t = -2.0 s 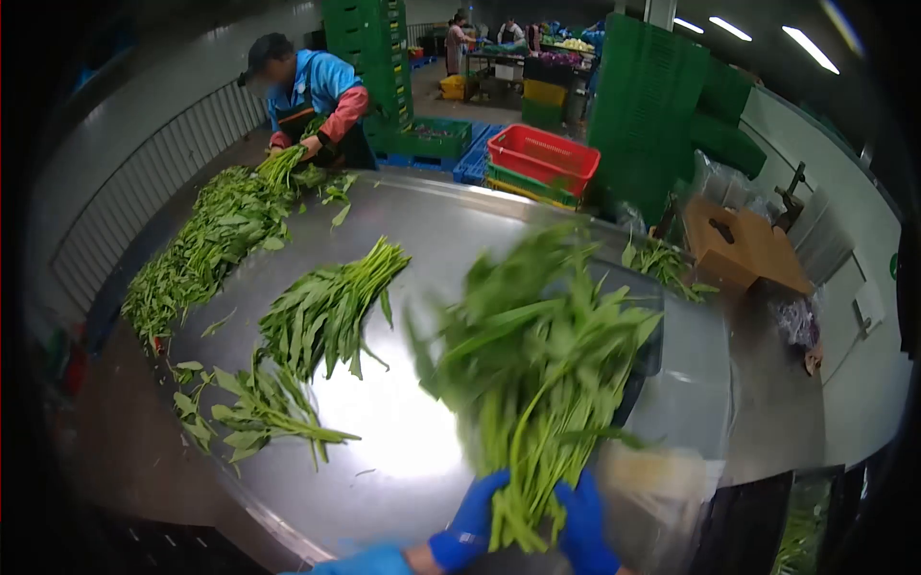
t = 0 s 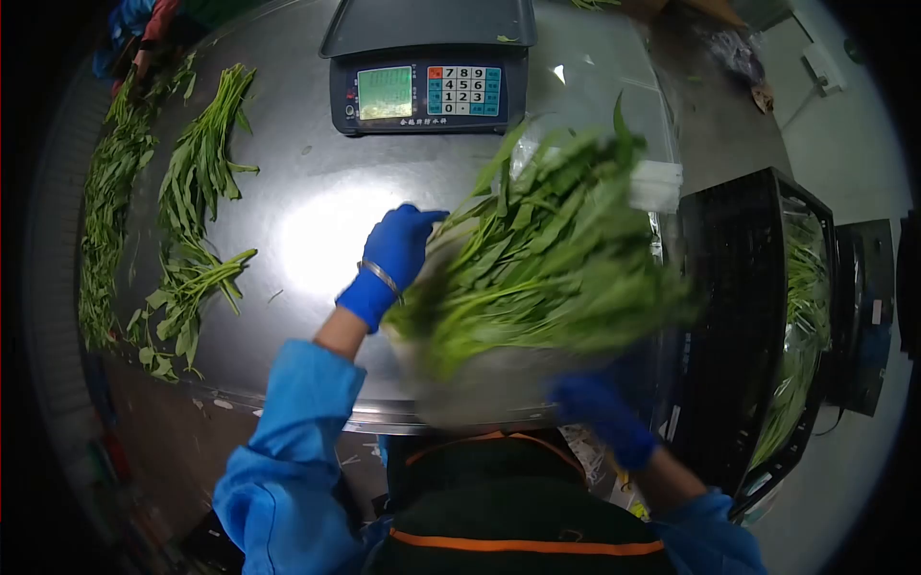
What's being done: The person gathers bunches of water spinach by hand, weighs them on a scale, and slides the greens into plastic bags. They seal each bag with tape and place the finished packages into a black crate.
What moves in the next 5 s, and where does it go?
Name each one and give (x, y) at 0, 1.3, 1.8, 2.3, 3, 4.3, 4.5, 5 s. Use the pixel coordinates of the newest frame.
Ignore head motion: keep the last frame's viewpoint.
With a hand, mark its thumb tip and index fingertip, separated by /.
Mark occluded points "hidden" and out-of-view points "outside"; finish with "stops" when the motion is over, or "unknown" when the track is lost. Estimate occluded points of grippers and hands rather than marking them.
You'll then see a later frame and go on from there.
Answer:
bunch of water spinach: (540, 259) (504, 277) (490, 276) (490, 276) (490, 276) (477, 294) (530, 256) (610, 368)
translucent yellowish plastic sheet: (497, 345) (442, 296) (442, 296) (442, 296) (442, 296) (470, 296) (532, 254) (618, 377)
single water spinach stalk: hidden hidden hidden (177, 298) (146, 351) hidden hidden hidden
left hand: (427, 233)/(445, 220) (479, 313)/(504, 295) (444, 315)/(458, 290) (202, 329)/(194, 312) (62, 342)/(59, 300) (465, 316)/(471, 311) (471, 285)/(473, 266) (572, 145)/(567, 140)
right hand: (569, 379)/(560, 379) (512, 330)/(516, 303) (529, 309)/(532, 276) (486, 191)/(477, 181) (522, 252)/(522, 221) (477, 343)/(446, 284) (589, 346)/(580, 266) (618, 446)/(650, 414)

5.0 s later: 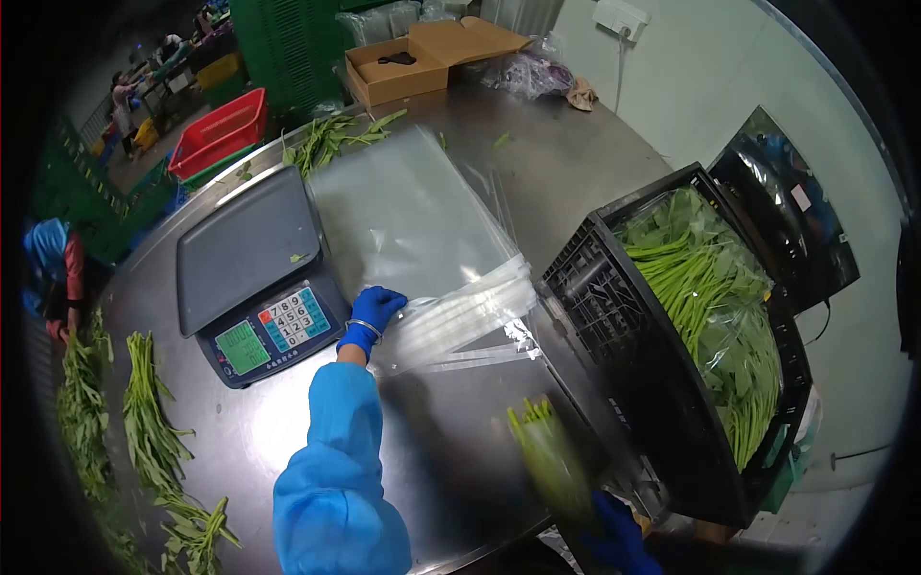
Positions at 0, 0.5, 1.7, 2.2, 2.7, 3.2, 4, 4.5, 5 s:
bunch of water spinach: (554, 467) (592, 473) hidden hidden (474, 466) (494, 471) (484, 507) (420, 464) (464, 440)
translucent yellowish plastic sheet: (558, 477) (598, 498) hidden hidden (467, 470) (496, 487) (511, 572) (412, 499) (541, 365)
clear plastic bag: (417, 237) (494, 484) hidden hidden (484, 466) (493, 476) (475, 506) (401, 486) (447, 440)
left hand: (406, 309)/(402, 304) (459, 425)/(454, 417) unknown
right hand: (582, 537)/(597, 499) (608, 543)/(632, 502) unknown

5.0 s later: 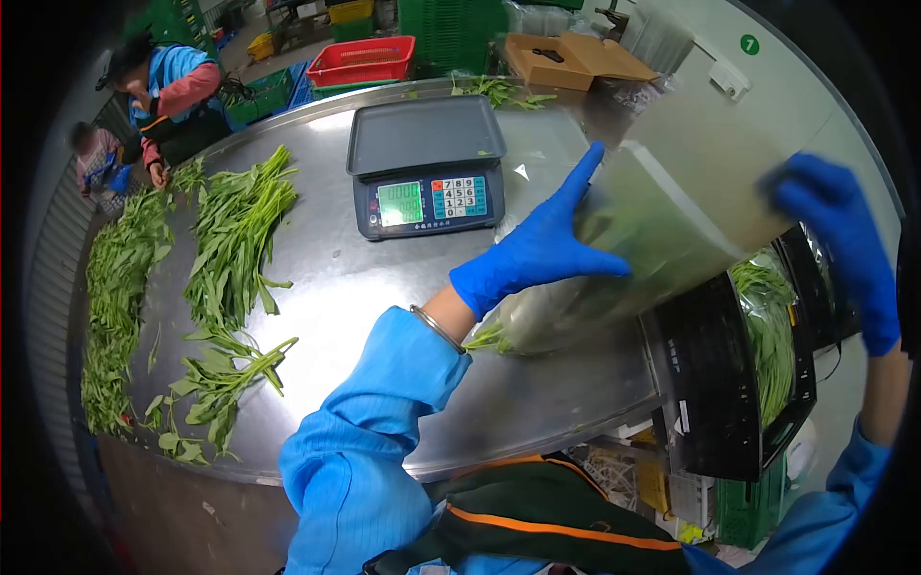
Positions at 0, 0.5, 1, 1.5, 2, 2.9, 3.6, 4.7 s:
bunch of water spinach: (612, 273) (566, 312) (529, 341) (519, 339) (534, 341) (480, 335) (522, 318) (510, 330)
translucent yellowish plastic sheet: (691, 187) (616, 186) (566, 188) stops
clear plastic bag: (604, 266) (564, 312) (531, 347) (517, 344) (521, 342) (443, 336) (469, 316) (471, 326)

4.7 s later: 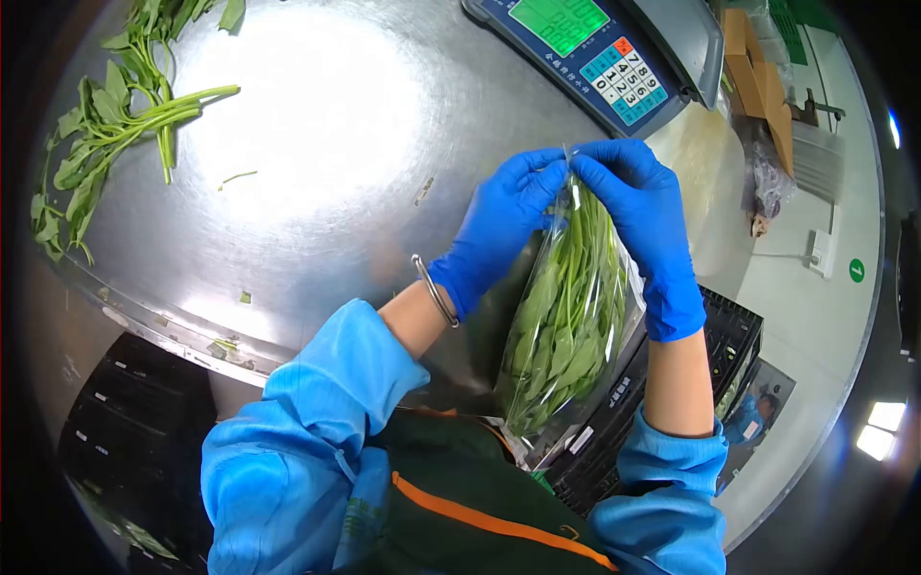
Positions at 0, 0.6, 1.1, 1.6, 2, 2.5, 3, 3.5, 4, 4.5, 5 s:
bunch of water spinach: (568, 309) (561, 289) (540, 275) (521, 262) (518, 283) (521, 291) (516, 348) (513, 403) (489, 389) (491, 406) (493, 424)
clear plastic bag: (568, 313) (562, 295) (537, 280) (514, 269) (508, 297) (511, 307) (515, 372) (511, 422) (483, 411) (486, 426) (489, 441)
white tape backing strip: hidden hidden hidden hidden hidden hidden (466, 450) (485, 475) (478, 467) (475, 475) (473, 484)
left hand: (558, 172)/(561, 161) (528, 146)/(533, 138) (529, 81)/(521, 71) (438, 223)/(421, 163) (402, 365)/(398, 352) (404, 382)/(396, 374) (385, 456)/(385, 452) (396, 453)/(395, 438) (391, 439)/(391, 433) unknown
right hand: (583, 166)/(583, 148) (621, 198)/(626, 179) (607, 277)/(605, 272) (573, 329)/(570, 316) (570, 398)/(557, 382) (547, 422)/(543, 409) (544, 443)/(550, 426) (431, 500)/(429, 501) (390, 472)/(388, 465) unknown

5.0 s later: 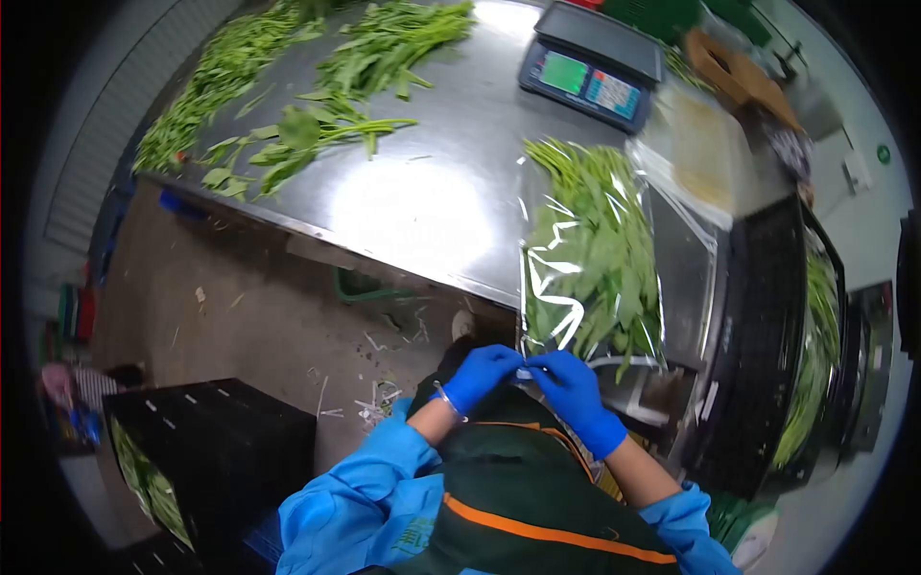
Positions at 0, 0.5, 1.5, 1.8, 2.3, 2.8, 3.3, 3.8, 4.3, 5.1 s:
bunch of water spinach: (593, 252) (593, 254) (603, 262) (592, 263) (582, 258) (581, 258) (652, 197) (880, 294) (824, 358) (832, 351)
clear plastic bag: (593, 259) (592, 261) (601, 268) (590, 269) (582, 258) (581, 258) (652, 197) (880, 294) (824, 358) (832, 351)
white tape backing strip: (597, 362) (616, 417) hidden hidden hidden hidden hidden hidden hidden hidden
left hand: (518, 359)/(522, 362) (511, 359)/(513, 362) (485, 342)/(503, 338) (470, 334)/(487, 328) (476, 278)/(477, 279) (464, 312)/(457, 281) (532, 126)/(555, 91) (857, 209)/(856, 197) (811, 291)/(817, 293) (814, 274)/(823, 281)
right hand: (535, 372)/(534, 360) (593, 470)/(596, 466) (651, 371)/(657, 348) (640, 374)/(634, 360) (653, 335)/(647, 335) (659, 365)/(675, 343) (748, 276)/(762, 251) unknown

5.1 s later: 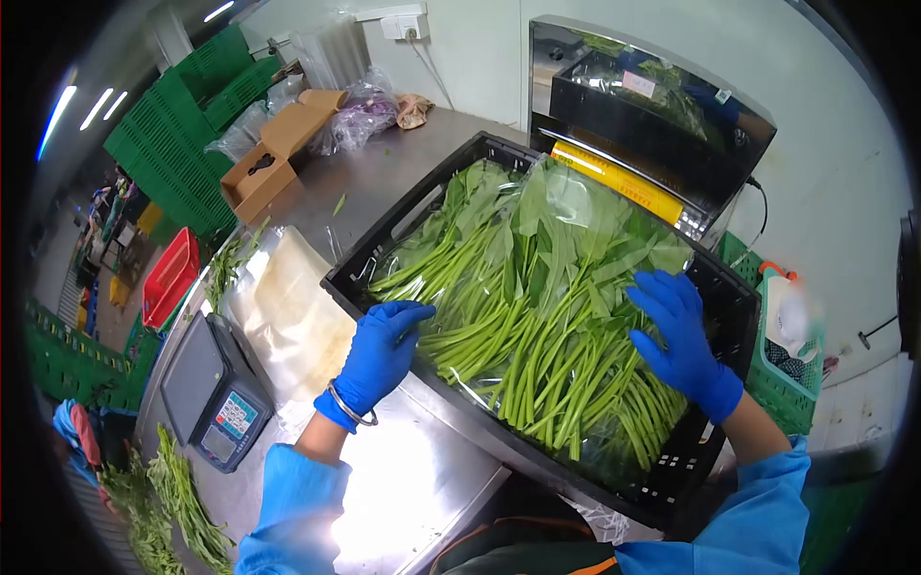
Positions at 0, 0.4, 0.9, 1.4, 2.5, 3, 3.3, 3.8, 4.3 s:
bunch of water spinach: (568, 302) (589, 299) (578, 302) (596, 228) (215, 563) (252, 532) outside outside outside
clear plastic bag: (568, 302) (589, 299) (578, 302) (596, 228) (215, 563) (246, 529) outside outside outside
left hand: (415, 336)/(432, 311) (500, 316)/(522, 285) (519, 214)/(506, 216) (447, 203)/(448, 183) outside unknown
right hand: (638, 334)/(636, 291) (655, 339)/(647, 308) (682, 295)/(673, 290) (720, 265)/(722, 226) outside/(139, 526) (217, 567)/(173, 509) (231, 572)/(204, 538) outside/(294, 569) (366, 525)/(354, 515)

